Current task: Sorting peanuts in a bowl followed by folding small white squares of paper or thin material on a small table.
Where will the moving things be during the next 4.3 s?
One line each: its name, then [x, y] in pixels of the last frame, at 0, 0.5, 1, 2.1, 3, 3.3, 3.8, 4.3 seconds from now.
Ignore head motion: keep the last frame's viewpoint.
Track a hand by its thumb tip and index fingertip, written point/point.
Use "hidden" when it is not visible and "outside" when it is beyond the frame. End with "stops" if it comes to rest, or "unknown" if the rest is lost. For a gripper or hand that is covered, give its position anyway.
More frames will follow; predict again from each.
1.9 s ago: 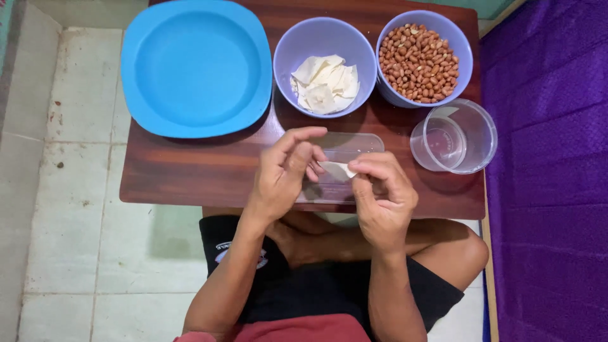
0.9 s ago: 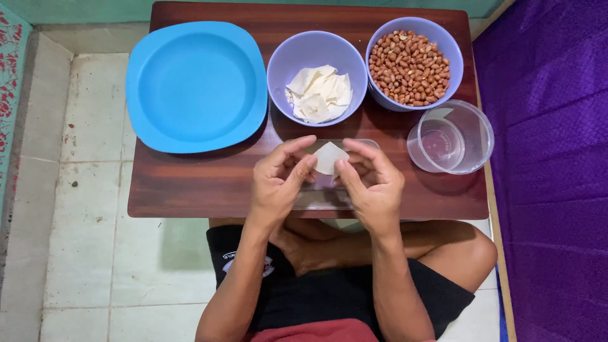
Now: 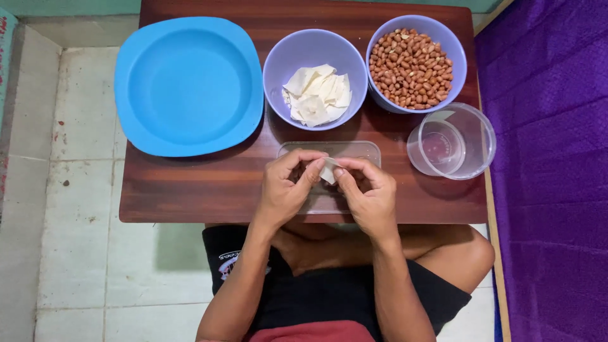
small white square wrapper: [329, 170] [330, 170] [335, 169] [335, 166] [332, 164] [332, 165] [333, 152] [330, 157]
left hand: [323, 161]/[326, 158] [326, 160]/[330, 157] [330, 158]/[334, 156] [322, 161]/[322, 157] [319, 161]/[319, 150] [318, 158]/[320, 144] [320, 168]/[315, 140] [318, 156]/[318, 149]
right hand: [334, 170]/[334, 161] [338, 170]/[336, 162] [342, 171]/[339, 164] [348, 163]/[349, 156] [344, 165]/[345, 161] [337, 173]/[344, 149] [341, 160]/[336, 155] [335, 161]/[329, 166]

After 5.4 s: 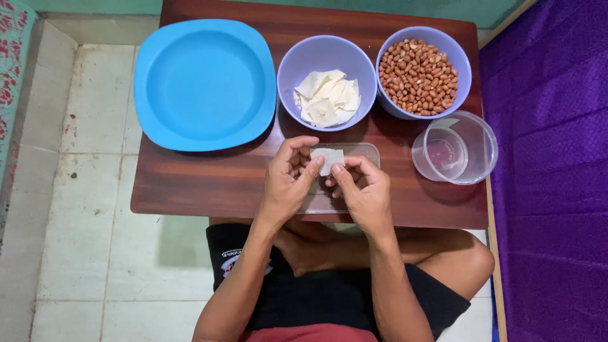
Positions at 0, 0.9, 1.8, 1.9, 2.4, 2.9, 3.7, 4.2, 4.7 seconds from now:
small white square wrapper: [328, 160] [326, 163] [330, 167] [329, 167] [263, 141] [259, 132] [264, 145] [266, 141] [268, 140]
left hand: [322, 160]/[317, 141] [320, 162]/[315, 144] [320, 163]/[325, 159] [316, 163]/[322, 159] [240, 141]/[254, 137] [234, 140]/[249, 133] [244, 150]/[257, 148] [250, 147]/[263, 136] [252, 145]/[264, 135]
right hand: [335, 166]/[333, 165] [334, 169]/[331, 168] [337, 167]/[329, 168] [339, 169]/[329, 169] [417, 139]/[389, 102] [400, 133]/[372, 99] [391, 152]/[365, 129] stops

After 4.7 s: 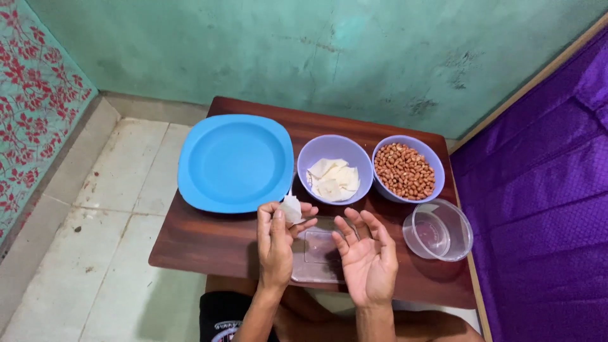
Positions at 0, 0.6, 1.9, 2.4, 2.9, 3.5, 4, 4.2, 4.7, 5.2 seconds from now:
small white square wrapper: [291, 210] [302, 218] [302, 218] [296, 218] stops
left hand: [279, 212]/[287, 206] [291, 219]/[300, 216] [294, 220]/[302, 215] [283, 221]/[294, 217] [285, 218]/[294, 207] stops
right hand: [382, 229]/[364, 213] [377, 231]/[359, 214] [385, 229]/[361, 215] [394, 230]/[365, 206] [396, 227]/[368, 207] [391, 228]/[366, 208] [390, 226]/[364, 208] [389, 227]/[364, 208] stops

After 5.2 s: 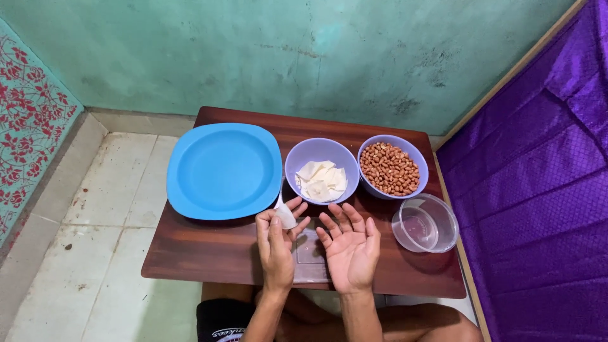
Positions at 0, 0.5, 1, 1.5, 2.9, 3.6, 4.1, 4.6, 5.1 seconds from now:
small white square wrapper: [285, 217] [285, 216] [285, 218] [286, 219] [323, 226] [320, 223] stops
left hand: [275, 218]/[284, 209] [274, 217]/[284, 210] [274, 219]/[285, 212] [276, 220]/[286, 214] [318, 227]/[320, 227] [315, 228]/[316, 230] stops
right hand: [371, 220]/[346, 205] [371, 220]/[346, 205] [368, 221]/[343, 206] [369, 222]/[343, 208] [327, 233]/[331, 227] stops

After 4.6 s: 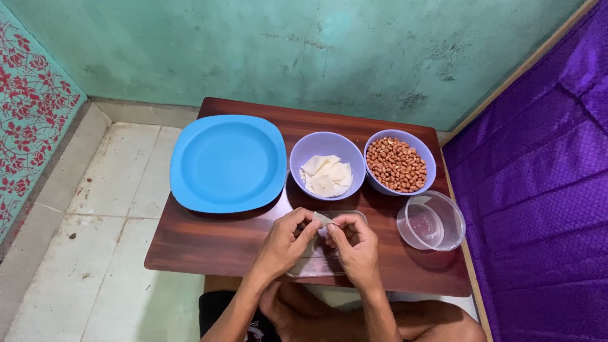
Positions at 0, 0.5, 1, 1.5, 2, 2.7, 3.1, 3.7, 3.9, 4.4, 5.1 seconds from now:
left hand: [320, 225]/[319, 230] [319, 225]/[318, 228] [317, 222]/[318, 221] [317, 219]/[319, 225] [319, 216]/[320, 218] [314, 216]/[320, 217] [314, 221]/[318, 220] stops
right hand: [331, 230]/[331, 226] [331, 230]/[331, 227] [327, 229]/[329, 224] [327, 226]/[330, 225] [330, 216]/[333, 213] [332, 217]/[332, 216] [331, 222]/[331, 220] stops

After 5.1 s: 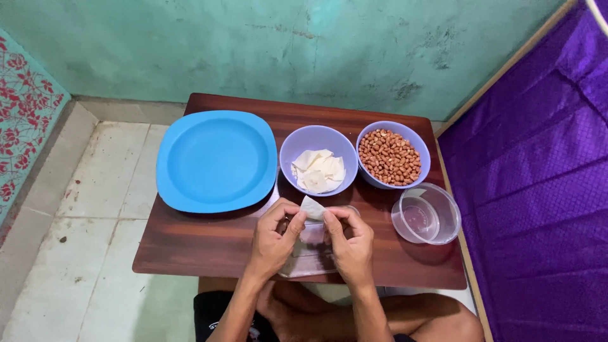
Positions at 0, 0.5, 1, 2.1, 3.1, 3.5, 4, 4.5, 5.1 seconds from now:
small white square wrapper: [313, 208] [313, 209] [312, 211] [310, 212] [310, 211] [310, 212] [312, 210] [314, 220] [309, 227]
left hand: [305, 217]/[306, 220] [306, 218]/[308, 220] [308, 216]/[309, 226] [304, 216]/[307, 226] [303, 215]/[306, 222] [303, 217]/[306, 222] [305, 213]/[308, 208] [306, 220]/[310, 206] [303, 214]/[291, 189]
right hand: [326, 218]/[323, 216] [325, 219]/[322, 216] [325, 215]/[321, 214] [324, 215]/[319, 215] [324, 216]/[320, 215] [323, 217]/[319, 216] [326, 208]/[325, 204] [323, 216]/[326, 209] [308, 234]/[318, 204]

